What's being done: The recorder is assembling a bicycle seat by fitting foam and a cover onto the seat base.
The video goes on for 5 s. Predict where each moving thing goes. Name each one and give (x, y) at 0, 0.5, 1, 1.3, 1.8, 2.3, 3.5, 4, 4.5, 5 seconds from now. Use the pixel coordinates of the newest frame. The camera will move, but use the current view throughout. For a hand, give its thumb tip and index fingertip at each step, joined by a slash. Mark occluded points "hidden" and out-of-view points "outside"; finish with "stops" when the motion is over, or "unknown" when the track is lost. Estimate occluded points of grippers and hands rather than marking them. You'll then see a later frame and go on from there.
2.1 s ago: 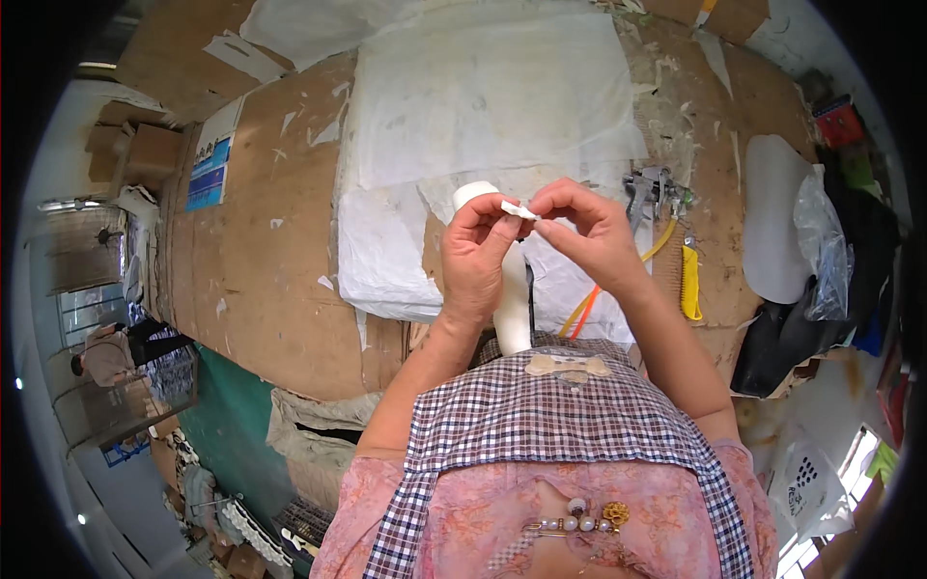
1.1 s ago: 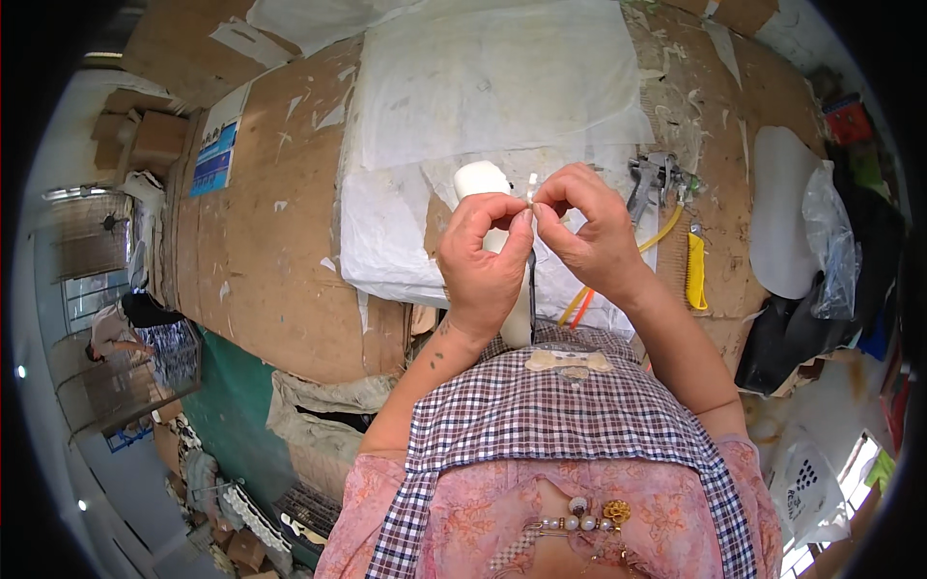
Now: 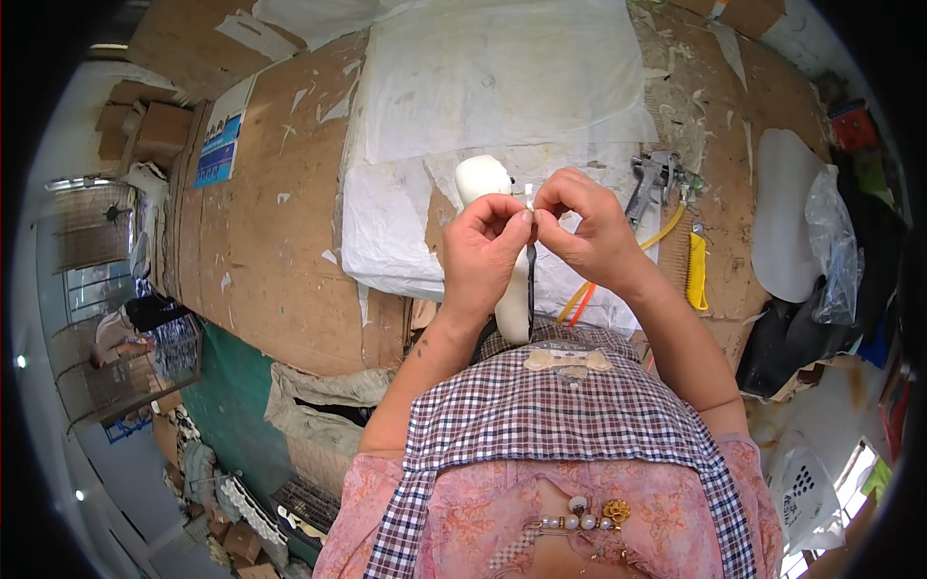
white foam bicycle saddle with black base: (517, 269) (517, 269) (517, 269) (517, 269) (517, 269) (517, 269) (517, 269) (512, 246) stops
small white foam scrap: (529, 203) (524, 210) (526, 210) (545, 219) (542, 236) (546, 245) (532, 269) (509, 201) stops
left hand: (526, 214)/(526, 210) (527, 219)/(513, 192) (525, 216)/(515, 182) (548, 230)/(541, 199) (543, 240)/(536, 216) (546, 248)/(536, 216) (531, 276)/(528, 238) (479, 216)/(456, 187) unknown
right hand: (541, 218)/(547, 214) (543, 225)/(552, 218) (581, 245)/(568, 243) (563, 223)/(557, 224) (564, 228)/(569, 223) (563, 255)/(565, 257) (547, 274)/(546, 263) (518, 204)/(514, 208) stops

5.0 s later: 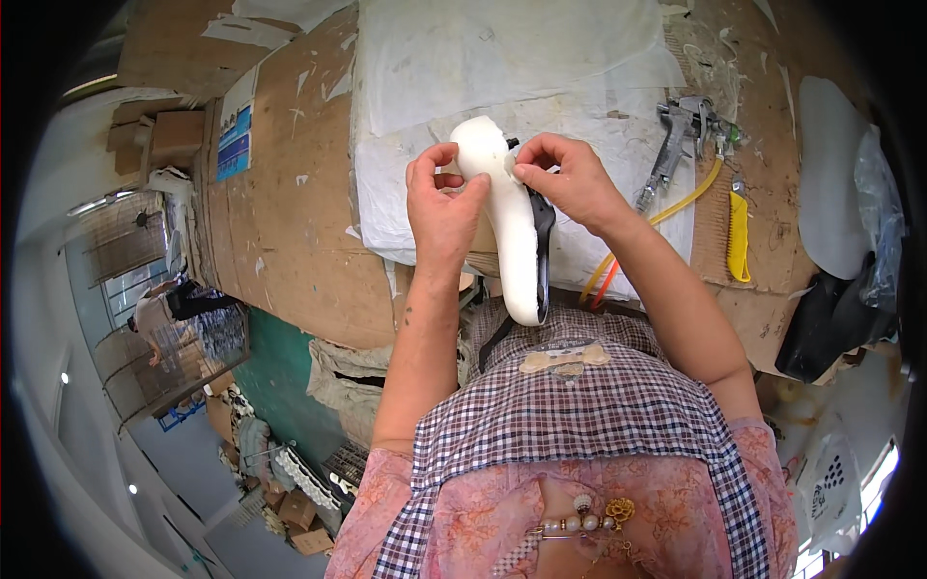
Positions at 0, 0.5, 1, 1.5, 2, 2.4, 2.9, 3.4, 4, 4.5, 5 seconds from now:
left hand: (484, 181)/(456, 152) (487, 188)/(461, 158) (509, 181)/(501, 180) (445, 189)/(450, 192) (505, 219)/(513, 191) (496, 213)/(510, 183) (489, 208)/(502, 172) (487, 190)/(498, 158) (491, 170)/(486, 161) stops
right hand: (517, 171)/(520, 168) (522, 160)/(515, 151) (522, 170)/(516, 168) (527, 163)/(519, 158) (518, 164)/(508, 163) (514, 160)/(513, 151) (516, 166)/(514, 159) (519, 169)/(509, 158) (513, 171)/(501, 163) (510, 182)/(503, 161) (509, 177)/(508, 139)

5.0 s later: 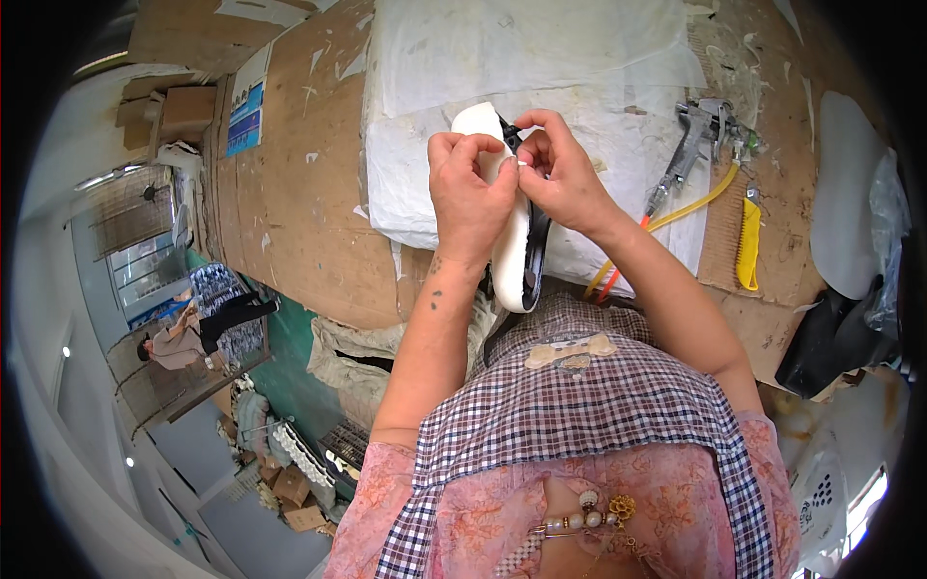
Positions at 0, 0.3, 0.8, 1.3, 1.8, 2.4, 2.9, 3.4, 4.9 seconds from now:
white foam bicycle saddle with black base: (521, 214) (510, 206) (522, 209) (509, 216) (499, 206) (499, 202) (512, 202) (517, 201) (513, 193)
small white foam scrap: (516, 162) (499, 156) (520, 156) (508, 164) (497, 154) hidden hidden hidden hidden
metal glue spray gun with hoses: (697, 136) (697, 136) (697, 136) (697, 136) (697, 136) (697, 136) (697, 136) (697, 136) (739, 150)
left hand: (508, 161)/(496, 148) (491, 165)/(486, 151) (493, 173)/(503, 150) (490, 158)/(481, 140) (463, 143)/(447, 118) (492, 131)/(474, 105) (498, 143)/(466, 109) (494, 199)/(448, 162) (542, 265)/(494, 195)
right hand: (521, 166)/(521, 128) (583, 254)/(566, 242) (537, 169)/(534, 166) (517, 176)/(521, 176) (512, 162)/(520, 151) (529, 183)/(502, 155) (667, 159)/(692, 133) (576, 176)/(558, 149) (719, 164)/(747, 123)

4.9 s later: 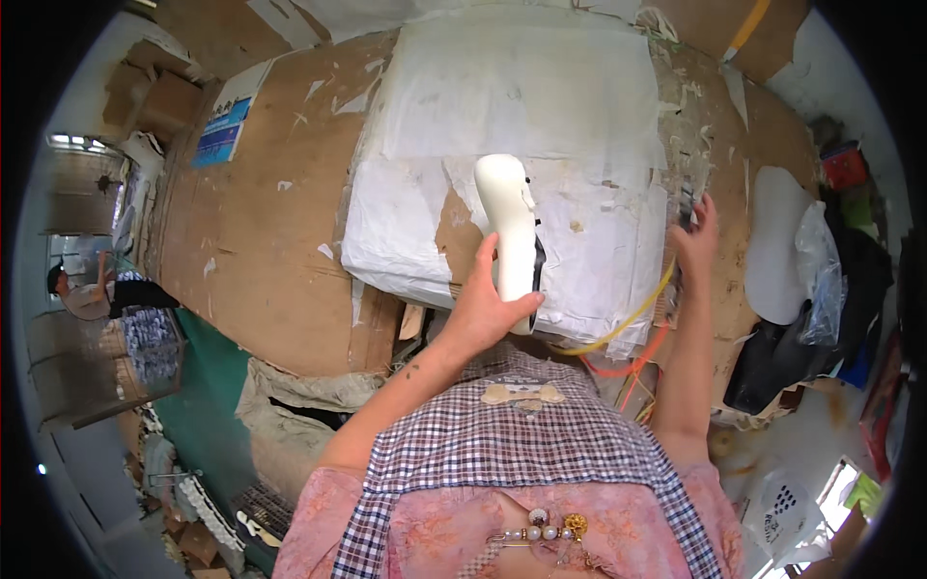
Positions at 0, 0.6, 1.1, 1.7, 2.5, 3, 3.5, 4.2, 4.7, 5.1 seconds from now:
white foam bicycle saddle with black base: (513, 236) (517, 224) (517, 226) (516, 241) (535, 239) (548, 213) (717, 91) (678, 146) (643, 171) (667, 241)
metal glue spray gun with hoses: (690, 214) (707, 333) (744, 325) (620, 241) (625, 253) stops
left hand: (540, 298)/(494, 237) (544, 274)/(503, 223) (546, 279)/(500, 224) (492, 211)/(498, 167) (495, 261)/(528, 243) (458, 259)/(452, 218) (502, 274)/(473, 234) (591, 152)/(566, 102) (547, 201)/(523, 136) (549, 196)/(542, 172)
right hand: (674, 225)/(698, 192) (678, 383)/(699, 312) (718, 376)/(739, 307) (608, 269)/(614, 235) (536, 325)/(559, 277) (573, 276)/(579, 241) (819, 174)/(794, 146) (759, 249)/(742, 227) (757, 278)/(734, 258) (743, 383)/(730, 335)

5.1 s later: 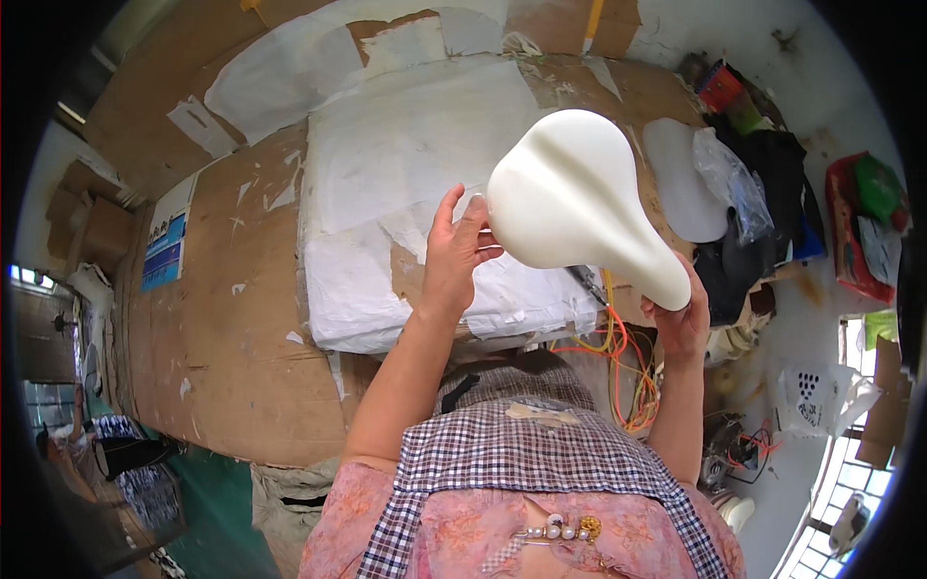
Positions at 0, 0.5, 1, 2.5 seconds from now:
white foam bicycle saddle with black base: (579, 203) (642, 195) (663, 186) (640, 152)
left hand: (479, 201)/(467, 192) (554, 182)/(549, 169) (650, 177)/(631, 151) (568, 194)/(560, 194)
right hand: (693, 276)/(664, 250) (730, 272)/(703, 249) (704, 244)/(680, 231) (665, 212)/(663, 192)

